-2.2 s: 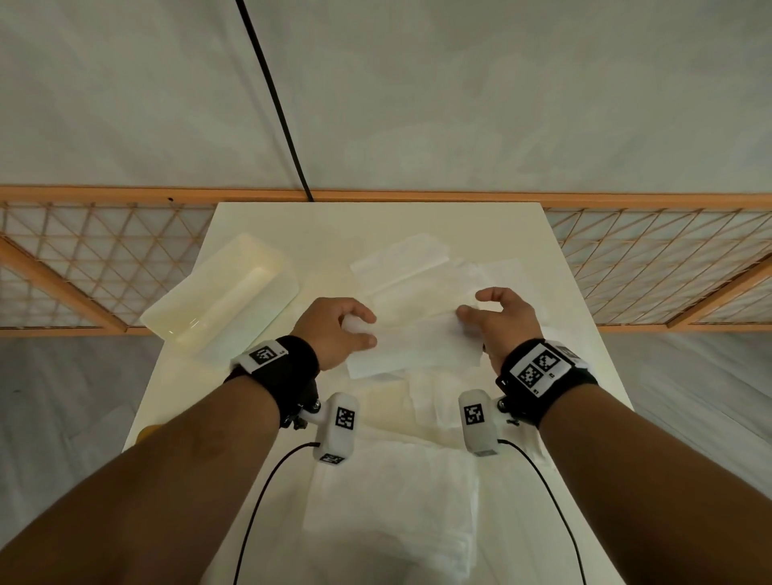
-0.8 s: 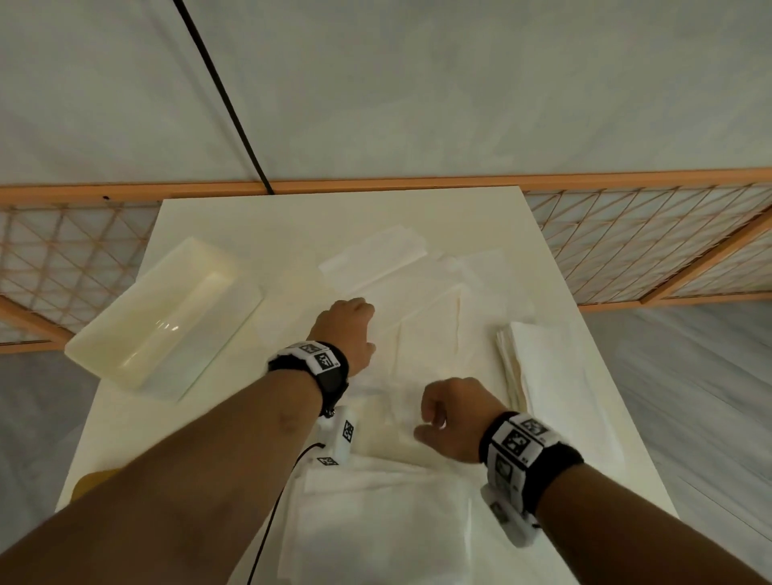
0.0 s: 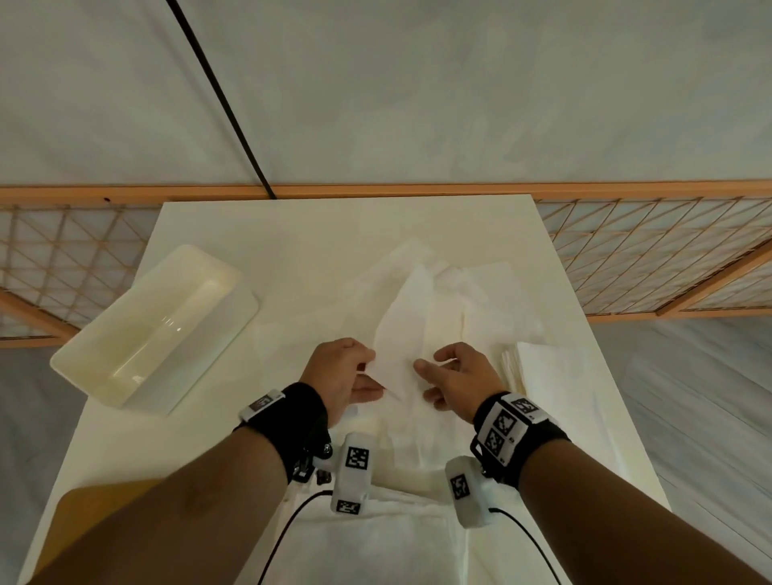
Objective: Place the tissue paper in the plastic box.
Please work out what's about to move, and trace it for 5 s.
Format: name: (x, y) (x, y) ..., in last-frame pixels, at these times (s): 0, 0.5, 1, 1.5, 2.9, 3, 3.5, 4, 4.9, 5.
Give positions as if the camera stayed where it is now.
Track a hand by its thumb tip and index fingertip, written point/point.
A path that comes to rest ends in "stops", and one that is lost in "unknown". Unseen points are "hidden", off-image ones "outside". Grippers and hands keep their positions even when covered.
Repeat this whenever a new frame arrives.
white tissue sheet: (404, 338) (388, 357) (371, 415) (388, 554) (369, 574) stops
white tissue sheet: hidden hidden hidden (423, 361) (411, 357) (398, 362) (378, 353) (391, 361) (410, 364) (403, 367)
left hand: (373, 356)/(374, 361) (381, 379)/(364, 393) (375, 418)/(383, 390) (353, 578)/(362, 509) (388, 362)/(376, 369) (376, 356)/(367, 362) (332, 387)/(314, 377) (365, 385)/(363, 380) (377, 369)/(373, 318) (367, 358)/(367, 339)
right hand: (411, 360)/(433, 361) (403, 366)/(421, 376) (453, 357)/(451, 367) (415, 423)/(428, 375) (379, 397)/(397, 390) (412, 352)/(427, 371) (403, 348)/(412, 333) (425, 340)/(433, 351) (423, 307)/(431, 314) (436, 297)/(441, 304)

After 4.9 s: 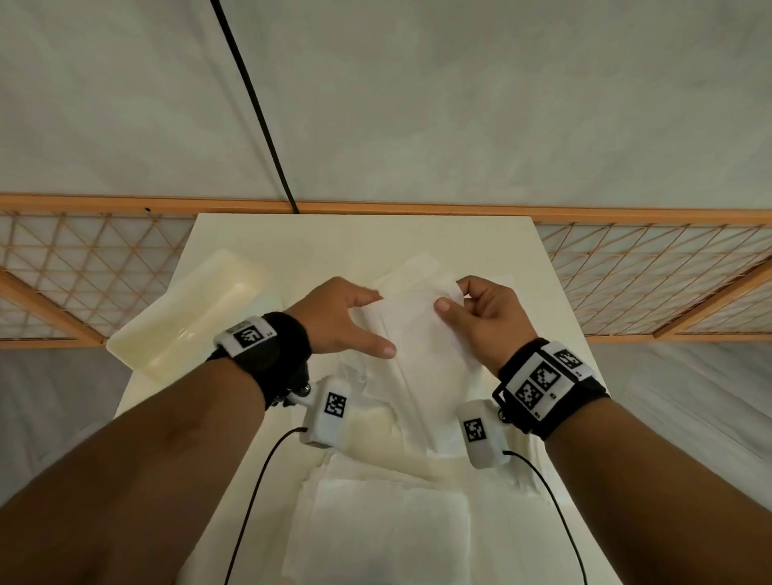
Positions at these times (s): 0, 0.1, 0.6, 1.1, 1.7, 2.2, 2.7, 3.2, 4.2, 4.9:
white tissue sheet: (422, 356) (416, 359) (397, 395) (388, 400) (381, 380) (406, 514) (392, 523) (392, 523) hidden hidden
white tissue sheet: hidden hidden hidden hidden hidden hidden (424, 347) (415, 335) (401, 451) (387, 506)
left hand: (396, 354)/(391, 314) (388, 344)/(386, 332) (377, 381)/(378, 374) (388, 389)/(377, 387) (396, 356)/(391, 376) (392, 494)/(409, 493) (417, 409)/(411, 366) (391, 338)/(382, 355) (396, 461)/(402, 431) (417, 387)/(410, 343)
right hand: (436, 304)/(443, 310) (447, 297)/(451, 302) (419, 377)/(432, 371) (411, 385)/(435, 380) (361, 432)/(365, 391) (483, 377)/(477, 383) (448, 367)/(454, 389) (438, 332)/(439, 349) (462, 366)/(466, 369) (448, 372)/(446, 376)

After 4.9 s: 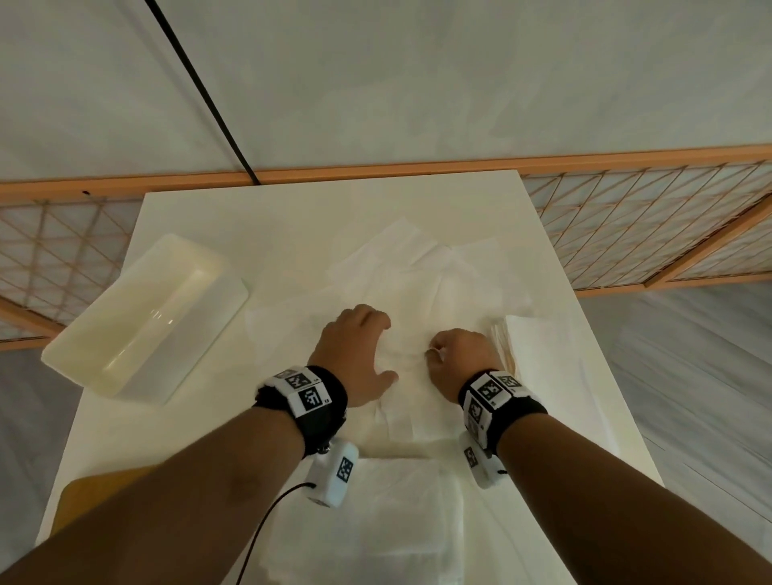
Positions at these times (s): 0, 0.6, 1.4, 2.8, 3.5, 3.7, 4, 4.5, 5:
white tissue sheet: (408, 332) (391, 353) (369, 331) (355, 362) (395, 484) (373, 487) stops
white tissue sheet: hidden hidden hidden hidden (386, 319) (386, 319) (398, 325) (373, 334) (376, 328)
left hand: (399, 371)/(389, 324) (357, 399)/(356, 367) (398, 354)/(369, 325) (352, 359)/(354, 335) (410, 478)/(413, 420) (398, 376)/(375, 336) (389, 360)/(378, 358) (357, 339)/(347, 344) (370, 313)/(369, 312)
right hand: (432, 351)/(431, 354) (420, 347)/(458, 337) (377, 290)/(384, 305) (391, 343)/(389, 331) (405, 330)/(430, 316) (414, 324)/(420, 326) (425, 301)/(429, 303) (380, 322)/(393, 340) (400, 307)/(389, 320)

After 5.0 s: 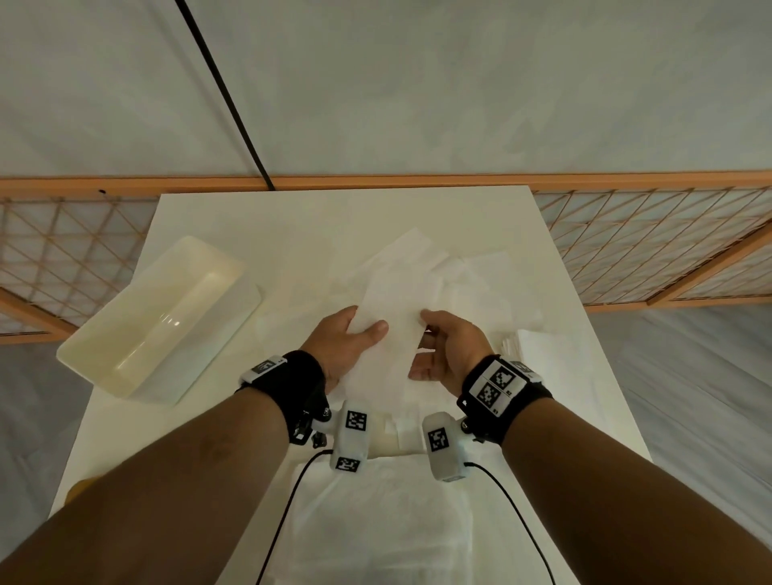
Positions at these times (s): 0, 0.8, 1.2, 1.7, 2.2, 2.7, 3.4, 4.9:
white tissue sheet: (390, 338) (411, 529) (392, 519) (398, 519) (396, 500) (427, 519) (407, 513) (407, 513)
white tissue sheet: hidden (421, 338) (421, 338) (431, 322) (427, 329) (430, 327) (398, 342) (427, 378)
left hand: (385, 322)/(383, 321) (400, 536)/(413, 480) (411, 435)/(404, 380) (416, 506)/(418, 446) (377, 507)/(387, 481) (404, 506)/(416, 491) (379, 350)/(367, 366) (405, 396)/(403, 393)
right hand: (415, 318)/(403, 329) (461, 353)/(470, 349) (442, 422)/(445, 358) (441, 360)/(445, 362) (444, 368)/(441, 373) (447, 364)/(442, 371) (405, 375)/(403, 375) (431, 350)/(470, 363)

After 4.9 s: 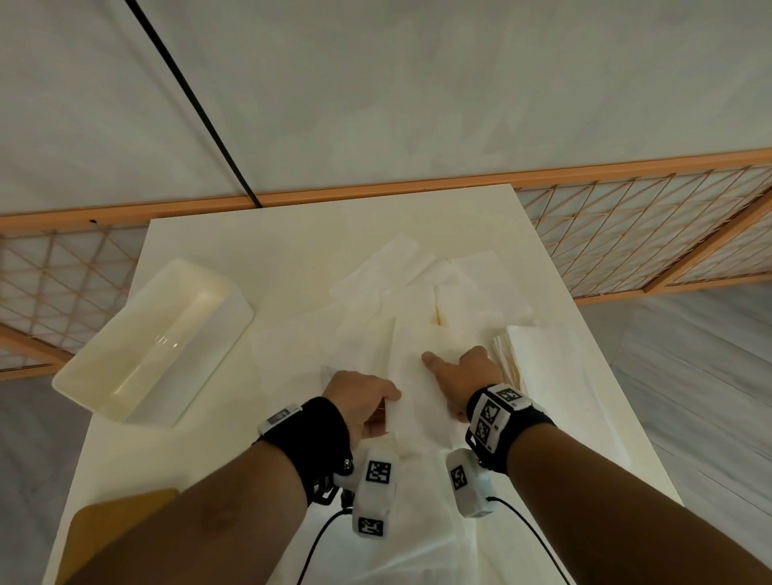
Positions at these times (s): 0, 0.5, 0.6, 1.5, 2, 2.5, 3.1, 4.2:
white tissue sheet: (420, 380) (378, 455) (386, 501) (429, 502) (429, 502) (429, 502) (429, 502) hidden
white tissue sheet: hidden (410, 341) (410, 341) (410, 341) (410, 341) (410, 337) (429, 365) (372, 444)
left hand: (399, 400)/(398, 397) (307, 331)/(308, 367) (318, 335)/(307, 354) (394, 354)/(383, 361) (386, 359)/(379, 372) (394, 345)/(390, 349) (411, 355)/(397, 376) (330, 422)/(325, 414)
right hand: (423, 352)/(464, 363) (371, 454)/(375, 429) (379, 495)/(369, 453) (418, 397)/(441, 340) (421, 377)/(433, 349) (397, 376)/(429, 332) (428, 355)/(446, 368) (407, 479)/(388, 481)

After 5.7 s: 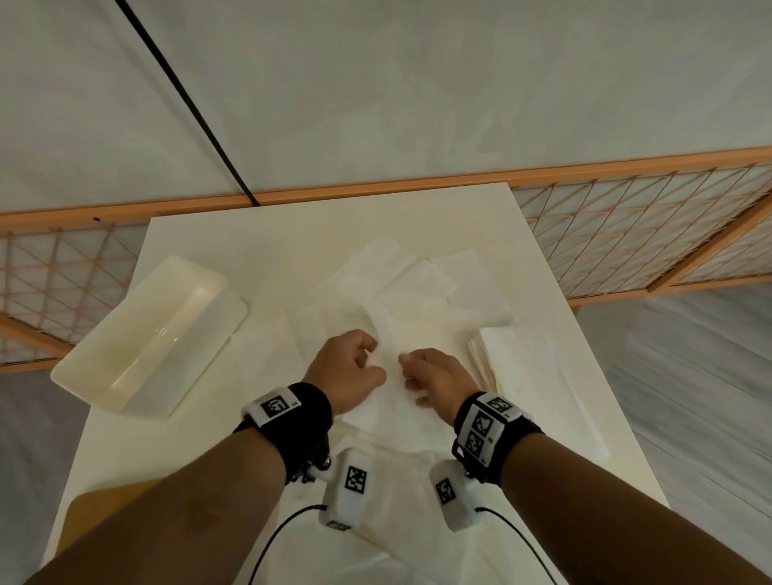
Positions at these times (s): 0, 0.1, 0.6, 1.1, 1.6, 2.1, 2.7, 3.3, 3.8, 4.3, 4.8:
white tissue sheet: (396, 374) (408, 369) (419, 372) (384, 415) (387, 514) (408, 513) (408, 513) (408, 513) (408, 513) hidden hidden
white tissue sheet: hidden hidden hidden (401, 353) (401, 353) (401, 353) (392, 337) (416, 353) (360, 384) (383, 506) (393, 491)
left hand: (381, 376)/(378, 359) (419, 391)/(412, 373) (409, 388)/(386, 403) (377, 402)/(384, 404) (376, 366)/(361, 372) (384, 365)/(368, 364) (442, 359)/(433, 373) (395, 353)/(391, 362) (360, 361)/(363, 365) (341, 365)/(326, 370) (416, 368)/(397, 335)
right hand: (397, 352)/(406, 359) (421, 334)/(413, 358) (425, 387)/(459, 362) (386, 434)/(385, 408) (389, 555)/(414, 516) (436, 402)/(428, 370) (432, 315)/(412, 349) (407, 365)/(438, 327) (368, 414)/(368, 411) (449, 555)/(446, 541) (408, 364)/(421, 343)

